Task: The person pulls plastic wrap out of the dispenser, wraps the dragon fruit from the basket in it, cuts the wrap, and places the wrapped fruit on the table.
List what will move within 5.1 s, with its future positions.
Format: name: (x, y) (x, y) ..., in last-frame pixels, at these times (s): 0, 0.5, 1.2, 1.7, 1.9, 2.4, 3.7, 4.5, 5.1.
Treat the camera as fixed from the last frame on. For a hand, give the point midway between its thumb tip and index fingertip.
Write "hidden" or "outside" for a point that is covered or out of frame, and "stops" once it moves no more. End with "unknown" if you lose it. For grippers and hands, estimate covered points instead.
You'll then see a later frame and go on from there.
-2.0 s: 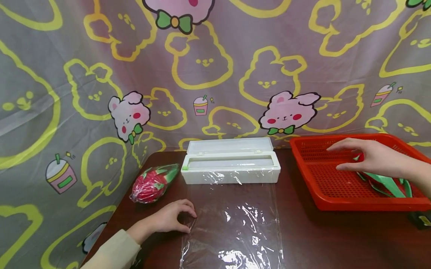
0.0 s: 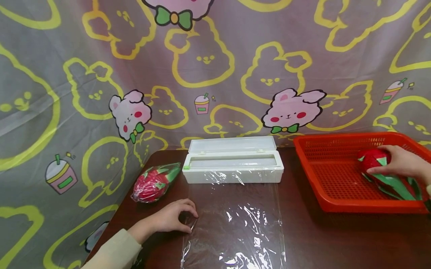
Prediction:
red and green dragon fruit: (383, 170) (373, 169) (373, 170) (373, 153) (368, 145) (332, 137) (240, 181) (227, 205) (225, 214)
right hand: (376, 161) (364, 161) (369, 165) (369, 146) (365, 139) (329, 134) (239, 183) (222, 207) (220, 215)

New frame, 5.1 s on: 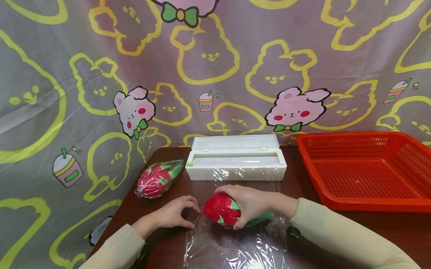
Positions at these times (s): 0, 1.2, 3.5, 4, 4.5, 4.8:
clear plastic wrap sheet: (236, 229) (236, 229) (234, 230) (234, 229) (233, 225) (235, 217)
left hand: (198, 222) (197, 222) outside (183, 268) (185, 234) (195, 211)
right hand: (223, 211) (228, 205) outside outside (283, 239) (269, 216)

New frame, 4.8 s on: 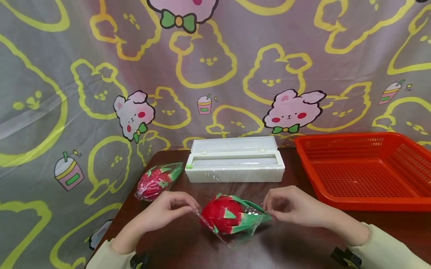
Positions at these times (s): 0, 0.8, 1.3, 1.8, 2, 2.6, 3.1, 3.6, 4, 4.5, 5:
clear plastic wrap sheet: (233, 215) (233, 209) (233, 210) (234, 211) (234, 210) (233, 210) (232, 210) (232, 210) (233, 209) (233, 207) (234, 204)
left hand: (195, 212) (211, 197) (214, 198) (214, 200) (212, 199) (212, 204) (212, 203) (213, 201) (216, 204) (217, 198) (221, 191)
right hand: (267, 215) (240, 198) (237, 199) (237, 198) (237, 199) (238, 197) (229, 217) (228, 213) (230, 204) (231, 197) (236, 191)

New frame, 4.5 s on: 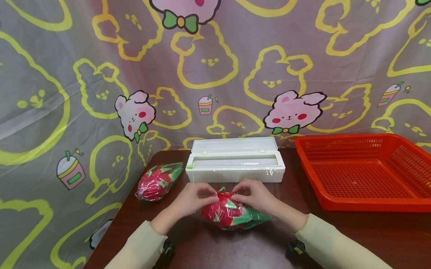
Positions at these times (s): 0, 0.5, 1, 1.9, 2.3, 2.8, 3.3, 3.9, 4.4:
red and green dragon fruit: (230, 210) (233, 207) (232, 204) (232, 200) (233, 197) stops
clear plastic wrap sheet: (233, 207) (235, 204) (234, 202) (234, 198) stops
left hand: (218, 198) (221, 191) (221, 187) (220, 192) (220, 191) (220, 186) (218, 188) stops
right hand: (232, 197) (236, 191) (231, 194) (231, 193) (231, 188) (231, 183) (244, 186) (274, 204) (263, 202)

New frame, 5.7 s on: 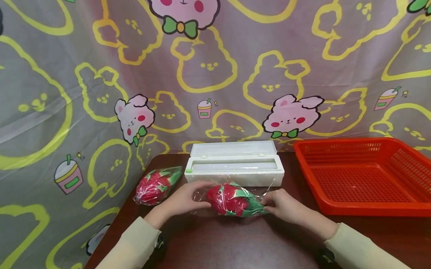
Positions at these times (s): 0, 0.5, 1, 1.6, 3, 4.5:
left hand: (212, 196) (196, 212) (196, 216) (204, 196) (207, 189) (226, 190)
right hand: (262, 210) (262, 210) (262, 210) (262, 210) (261, 206) (237, 193)

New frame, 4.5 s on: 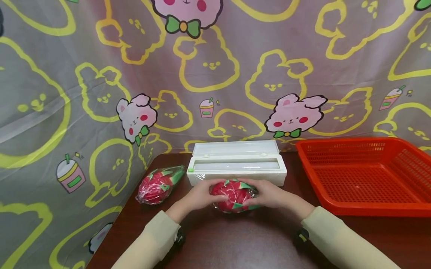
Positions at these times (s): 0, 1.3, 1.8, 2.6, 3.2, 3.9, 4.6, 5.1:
left hand: (229, 190) (223, 198) (215, 196) (186, 178) (193, 174) (194, 171) stops
right hand: (239, 193) (240, 196) (237, 184) (221, 166) (214, 163) (204, 167) (194, 168) (191, 169)

